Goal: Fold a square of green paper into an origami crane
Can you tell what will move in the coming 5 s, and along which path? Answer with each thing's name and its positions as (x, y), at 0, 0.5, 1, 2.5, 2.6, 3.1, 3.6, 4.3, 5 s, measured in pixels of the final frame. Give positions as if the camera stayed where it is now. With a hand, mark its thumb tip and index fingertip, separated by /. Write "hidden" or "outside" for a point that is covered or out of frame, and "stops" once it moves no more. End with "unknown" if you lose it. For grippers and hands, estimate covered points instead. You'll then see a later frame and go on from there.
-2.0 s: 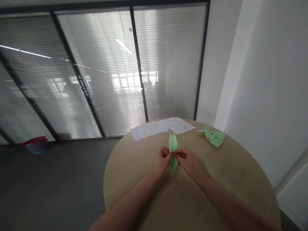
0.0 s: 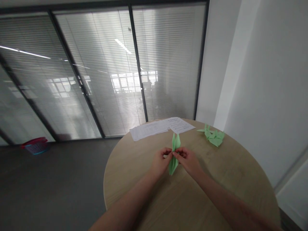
green folded origami paper: (174, 153) (173, 154) (174, 156) (172, 161) (173, 159) (175, 157) (173, 165) (172, 174) (174, 166)
left hand: (175, 153)/(175, 154) (173, 151)/(172, 154) (172, 152)/(172, 155) (173, 151)/(172, 156) (174, 153)/(174, 157) (176, 157)/(174, 163) (173, 152)/(171, 157) (170, 150)/(173, 154) (171, 152)/(172, 154)
right hand: (174, 153)/(174, 154) (175, 153)/(175, 153) (175, 153)/(175, 153) (171, 158)/(171, 162) (172, 155)/(173, 159) (174, 154)/(175, 159) (171, 161)/(173, 166) (168, 171)/(172, 175) (172, 163)/(173, 166)

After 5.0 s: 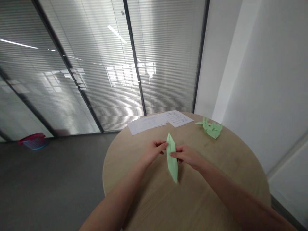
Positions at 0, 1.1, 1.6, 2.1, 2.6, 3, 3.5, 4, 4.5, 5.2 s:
green folded origami paper: (172, 158) (175, 149) (177, 144) (176, 145) (175, 147) (174, 149) (171, 152) (168, 153) (167, 150) (170, 153)
left hand: (169, 144)/(169, 147) (165, 142)/(165, 139) (172, 147)/(171, 142) (176, 149)/(175, 157) (174, 147)/(172, 157) (170, 146)/(170, 142) (169, 151)/(170, 150) (169, 152)/(170, 146) (167, 145)/(165, 146) (170, 147)/(167, 150)
right hand: (169, 155)/(170, 159) (173, 146)/(173, 149) (175, 142)/(175, 146) (175, 143)/(175, 147) (174, 144)/(174, 148) (173, 144)/(171, 147) (171, 145)/(169, 151) (170, 148)/(169, 155) (171, 145)/(173, 138) (170, 148)/(168, 148)

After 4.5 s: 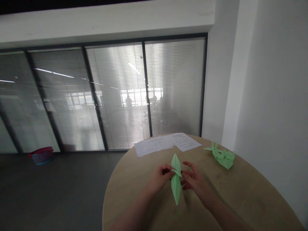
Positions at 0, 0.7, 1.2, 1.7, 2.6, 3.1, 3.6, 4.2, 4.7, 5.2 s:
green folded origami paper: (176, 178) (180, 181) (181, 179) (178, 179) (179, 188) (180, 180) (183, 177) (174, 176) (178, 179) (180, 177)
right hand: (181, 173)/(182, 164) (179, 176)/(178, 175) (181, 173)/(184, 164) (179, 173)/(178, 180) (179, 173)/(178, 184) (180, 174)/(181, 179) (182, 173)/(182, 176) (182, 178)/(173, 171) (183, 180)/(176, 173) (182, 178)/(178, 170)

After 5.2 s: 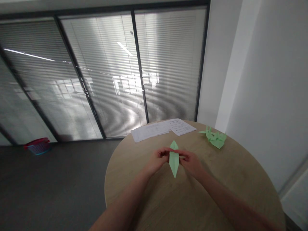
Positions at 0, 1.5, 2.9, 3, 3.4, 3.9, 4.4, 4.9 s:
green folded origami paper: (174, 158) (176, 148) (175, 151) (176, 150) (175, 149) (173, 155) (174, 157) (173, 158)
left hand: (174, 157)/(174, 153) (173, 152)/(173, 149) (173, 152)/(172, 157) (173, 153)/(172, 160) (173, 153)/(172, 162) (173, 152)/(171, 159) (172, 153)/(173, 159) (170, 153)/(173, 151)
right hand: (176, 158)/(172, 152) (175, 156)/(176, 144) (172, 160)/(174, 162) (173, 159)/(175, 161) (173, 158)/(174, 159) (174, 156)/(174, 158) (175, 155)/(174, 156) (174, 155)/(172, 157)

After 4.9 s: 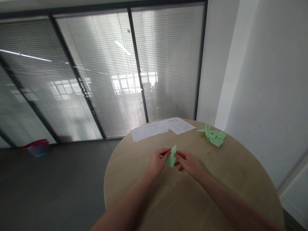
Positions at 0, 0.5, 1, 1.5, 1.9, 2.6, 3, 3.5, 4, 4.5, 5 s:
green folded origami paper: (172, 157) (172, 156) (171, 156) (174, 152) (172, 151) (173, 151) (173, 149) (173, 148) (174, 147) (173, 148) (175, 152)
left hand: (170, 152)/(173, 150) (169, 152)/(172, 149) (169, 151)/(171, 150) (173, 153)/(172, 163) (171, 151)/(170, 162) (171, 151)/(170, 161) (170, 151)/(168, 144) (172, 153)/(171, 145) (173, 154)/(171, 145) (174, 153)/(173, 155) (176, 156)/(171, 158)
right hand: (173, 154)/(171, 157) (172, 156)/(170, 154) (171, 157)/(170, 157) (173, 156)/(172, 159) (171, 160)/(173, 164) (171, 160)/(172, 165) (172, 157)/(174, 163) (172, 157)/(173, 161) (174, 153)/(173, 158) (173, 155)/(172, 159) (174, 158)/(173, 156)

